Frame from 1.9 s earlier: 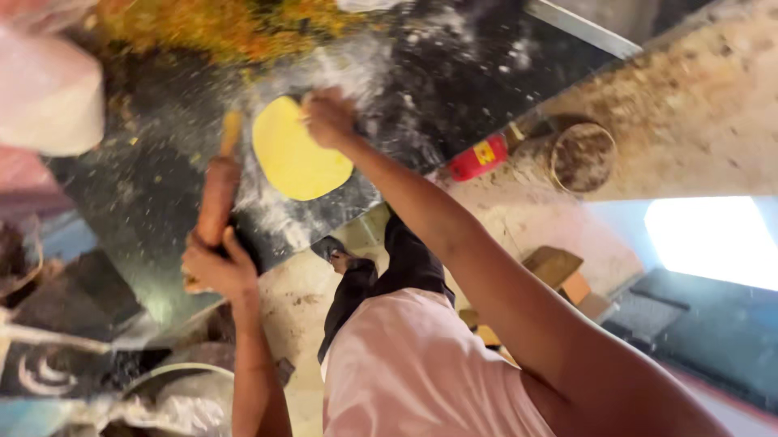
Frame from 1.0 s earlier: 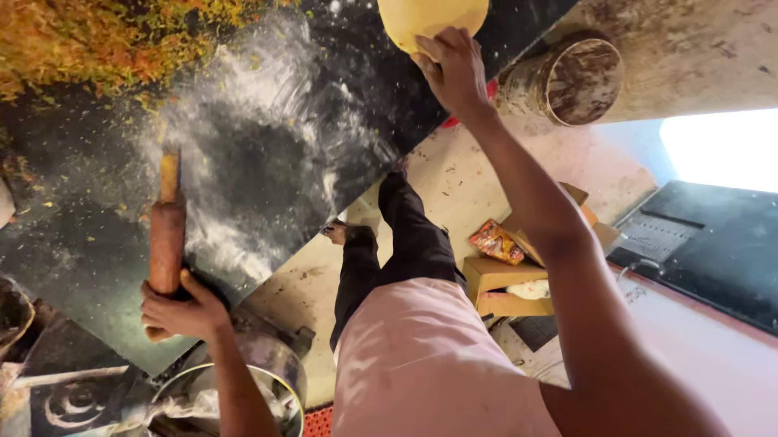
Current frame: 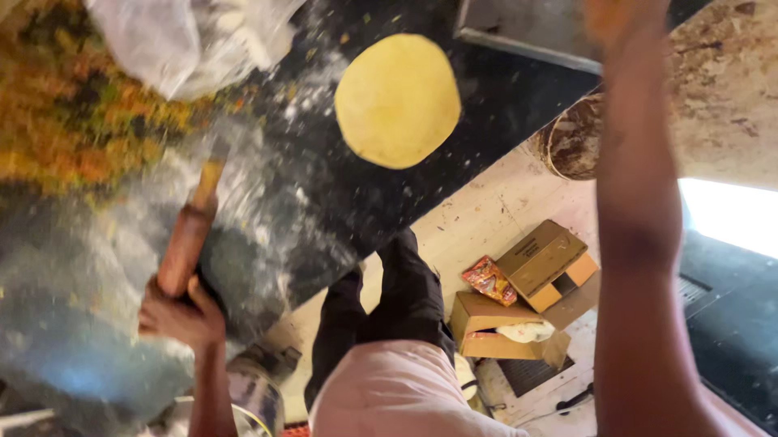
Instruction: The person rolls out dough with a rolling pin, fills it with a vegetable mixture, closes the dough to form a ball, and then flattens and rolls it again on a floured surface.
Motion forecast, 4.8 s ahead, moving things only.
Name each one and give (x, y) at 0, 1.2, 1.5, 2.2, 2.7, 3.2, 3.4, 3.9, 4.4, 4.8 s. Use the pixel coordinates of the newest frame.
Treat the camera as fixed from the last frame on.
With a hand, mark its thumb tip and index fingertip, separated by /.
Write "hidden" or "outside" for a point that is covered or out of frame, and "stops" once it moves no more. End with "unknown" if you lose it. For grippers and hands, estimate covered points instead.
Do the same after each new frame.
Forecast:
wooden rolling pin: (184, 250) (90, 307) (147, 294) (162, 327) (175, 325) (81, 318) (61, 326) (167, 259) (181, 317) (71, 355)
yellow dough round: hidden (146, 304) (153, 295) (176, 315) (215, 188) (175, 230) (161, 261) (182, 272) (182, 272) (189, 268)
left hand: (192, 276)/(152, 276) (112, 322)/(76, 323) (128, 292)/(82, 280) (177, 327)/(136, 308) (163, 341)/(134, 334) (98, 334)/(60, 344) (85, 338)/(51, 350) (128, 249)/(75, 237) (181, 335)/(144, 317) (87, 373)/(50, 380)
right hand: outside (131, 299)/(128, 277) (157, 232)/(152, 225) (186, 328)/(144, 307) (201, 165)/(210, 159) (184, 228)/(162, 217) (163, 249)/(158, 228) (183, 187)/(176, 180) (229, 291)/(217, 280) (172, 246)/(171, 232)

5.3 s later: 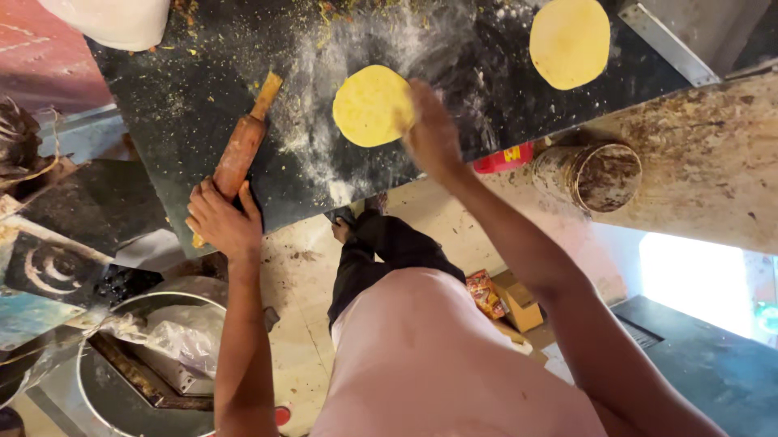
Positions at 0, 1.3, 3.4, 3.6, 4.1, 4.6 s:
wooden rolling pin: (238, 158) (377, 161) (388, 75) (399, 139) (384, 124) (379, 111)
yellow dough round: (372, 106) (383, 126) stops
left hand: (244, 179)/(207, 175) (357, 177)/(343, 136) (361, 59)/(340, 60) (387, 147)/(352, 119) (370, 142)/(338, 128) (352, 99)/(319, 84)
right hand: (389, 135)/(405, 95) (426, 168)/(428, 154) unknown

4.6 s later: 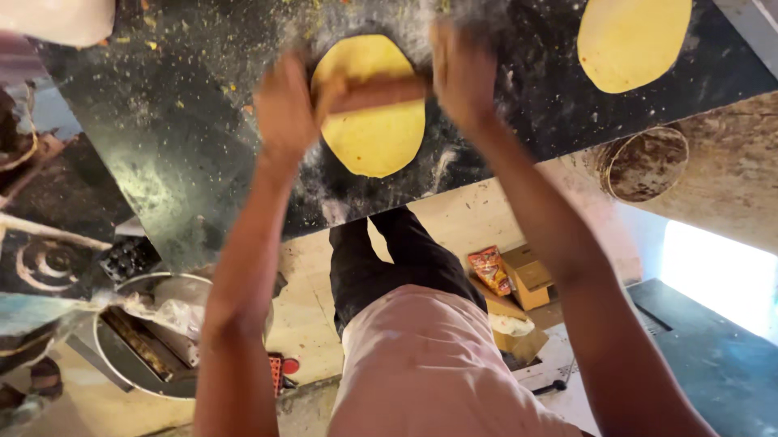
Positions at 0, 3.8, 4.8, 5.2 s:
wooden rolling pin: (372, 95) (508, 4) stops
yellow dough round: (368, 106) (368, 106) (387, 88) (379, 91)
left hand: (339, 83)/(302, 63) (41, 162)/(34, 164) (381, 65)/(366, 19) (382, 69)/(363, 10)
right hand: (441, 47)/(441, 35) (587, 17)/outside (757, 166)/outside (677, 120)/(689, 92)

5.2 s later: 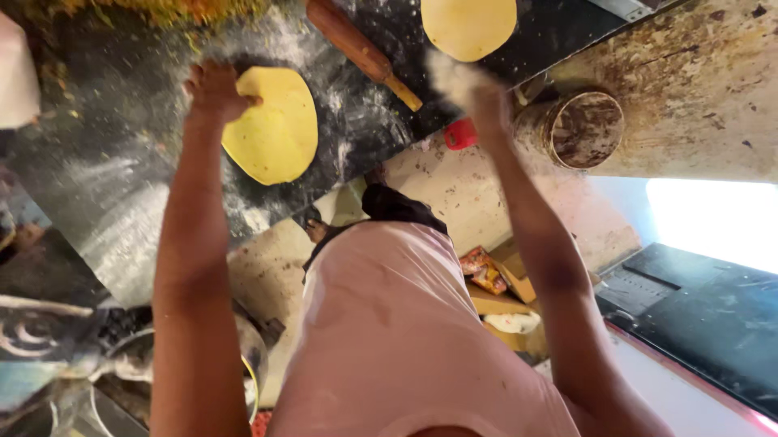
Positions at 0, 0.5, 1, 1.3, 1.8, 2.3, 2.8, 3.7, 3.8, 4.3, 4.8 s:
wooden rolling pin: (349, 41) (349, 41) (349, 41) (349, 41) (349, 41) (339, 41) (319, 80) (240, 115) (242, 117) (235, 110) (289, 124)
yellow dough round: (270, 125) (282, 146) (123, 192) (127, 217) (148, 218) stops
yellow dough piece: hidden hidden hidden hidden hidden hidden hidden (273, 115) (270, 107) (278, 130) (286, 123)
left hand: (259, 105)/(229, 64) (268, 135)/(260, 117) (66, 231)/(60, 212) (99, 281)/(88, 243) (145, 208)/(124, 191) (362, 59)/(332, 38) (355, 80)/(319, 54) (239, 157)/(211, 113) (237, 155)/(210, 110) (232, 135)/(199, 112) (266, 102)/(241, 80)
right hand: (496, 76)/(495, 53) (311, 126)/(301, 80) (155, 164)/(136, 169) (190, 229)/(144, 215) (236, 154)/(220, 136) (535, 3)/outside outside (287, 130)/(272, 110) (279, 121)/(264, 107) (254, 179)/(257, 134) (325, 79)/(334, 81)

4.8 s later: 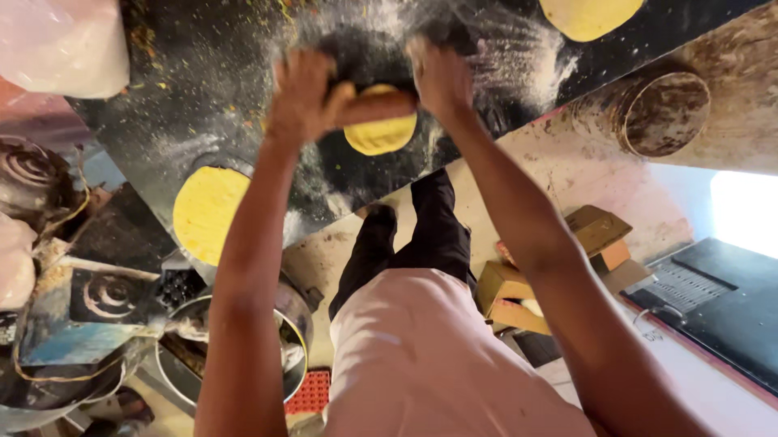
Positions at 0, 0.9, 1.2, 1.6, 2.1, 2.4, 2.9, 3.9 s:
wooden rolling pin: (367, 109) (298, 131) (300, 131) (314, 111) (363, 60) (378, 116) (393, 179) (364, 60)
yellow dough piece: (379, 120) (363, 114) (362, 106) (361, 102) (372, 88) (372, 88) (370, 93) (365, 93)
left hand: (361, 97)/(333, 69) (311, 162)/(280, 157) (307, 159)/(277, 159) (319, 146)/(287, 125) unknown
right hand: (420, 65)/(428, 66) (357, 79)/(364, 50) (366, 77)/(365, 70) (363, 130)/(360, 102) (430, 4)/outside (438, 80)/(435, 68) (369, 61)/(372, 44) unknown

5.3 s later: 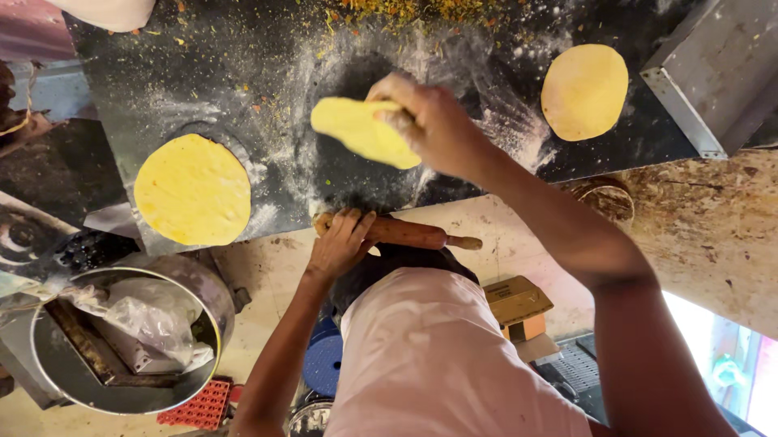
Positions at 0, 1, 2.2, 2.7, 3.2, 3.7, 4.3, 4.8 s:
wooden rolling pin: (396, 232) (369, 78) (357, 93) (250, 34) (233, 41) (205, 16) stops
yellow dough piece: (367, 131) (372, 100) (372, 100) (382, 108) (440, 153) (489, 97) (486, 102) (484, 153)
left hand: (373, 243)/(371, 212) (337, 57)/(305, 33) (333, 100)/(303, 81) (252, 81)/(221, 72) (221, 82)/(182, 50) (269, 109)/(242, 72) (293, 37)/(279, 8) unknown
right hand: (388, 114)/(380, 106) (426, 54)/(428, 37) (409, 68)/(416, 62) (398, 77)/(407, 69) (461, 142)/(452, 139) (468, 139)/(475, 125) (436, 103)/(461, 62) unknown

